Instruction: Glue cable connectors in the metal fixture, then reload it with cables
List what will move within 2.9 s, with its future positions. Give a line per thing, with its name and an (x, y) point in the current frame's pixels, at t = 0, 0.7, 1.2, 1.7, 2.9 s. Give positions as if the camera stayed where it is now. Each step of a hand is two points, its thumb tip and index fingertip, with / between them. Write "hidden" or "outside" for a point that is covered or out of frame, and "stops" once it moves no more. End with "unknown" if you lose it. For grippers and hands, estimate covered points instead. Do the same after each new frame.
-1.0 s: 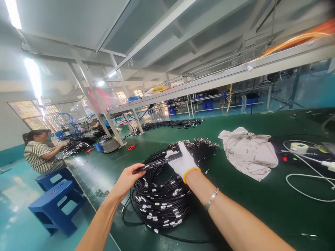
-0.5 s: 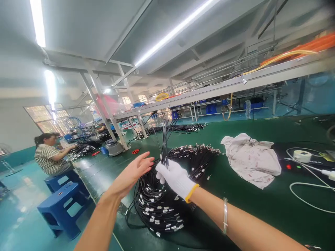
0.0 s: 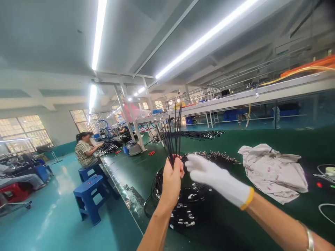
bundle of black cables with connectors: (174, 162) (186, 166) (184, 165) (186, 173) (185, 187)
left hand: (179, 157)/(181, 161) (192, 162)/(194, 163) (176, 150)/(181, 151) (188, 166)/(185, 166) (185, 153)/(189, 161)
right hand: (186, 173)/(185, 158) (175, 151)/(179, 160) (176, 152)/(173, 153) (181, 153)/(180, 156) (176, 209)/(181, 189)

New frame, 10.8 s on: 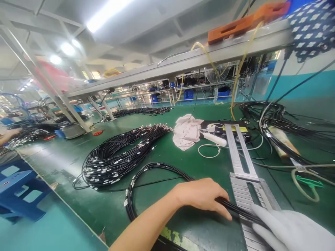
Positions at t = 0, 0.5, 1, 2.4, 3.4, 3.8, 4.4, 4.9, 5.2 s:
bundle of black cables with connectors: (160, 167) (163, 166) (167, 167) (173, 166) (172, 163) (169, 163) (170, 164) (167, 164) (166, 165)
left hand: (223, 212)/(223, 205) (186, 174)/(187, 174) (193, 173)/(187, 173) (215, 190)/(213, 189) (221, 174)/(221, 179) (220, 174)/(219, 179) (222, 177)/(221, 183) (223, 180)/(226, 183) (224, 180)/(227, 185)

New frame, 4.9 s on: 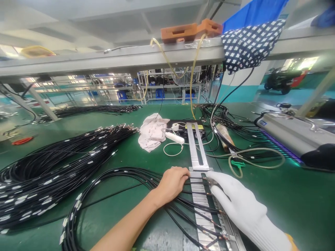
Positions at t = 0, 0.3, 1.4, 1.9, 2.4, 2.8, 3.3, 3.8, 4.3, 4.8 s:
bundle of black cables with connectors: (131, 173) (129, 174) (136, 173) (138, 172) (138, 172) (140, 172) (140, 173) (136, 172) stops
right hand: (216, 185)/(210, 175) (209, 189)/(197, 178) (223, 166)/(214, 163) (218, 170)/(210, 168) (216, 170)/(208, 168) (216, 170)/(209, 169) (216, 170)/(208, 169) (215, 174)/(205, 170) stops

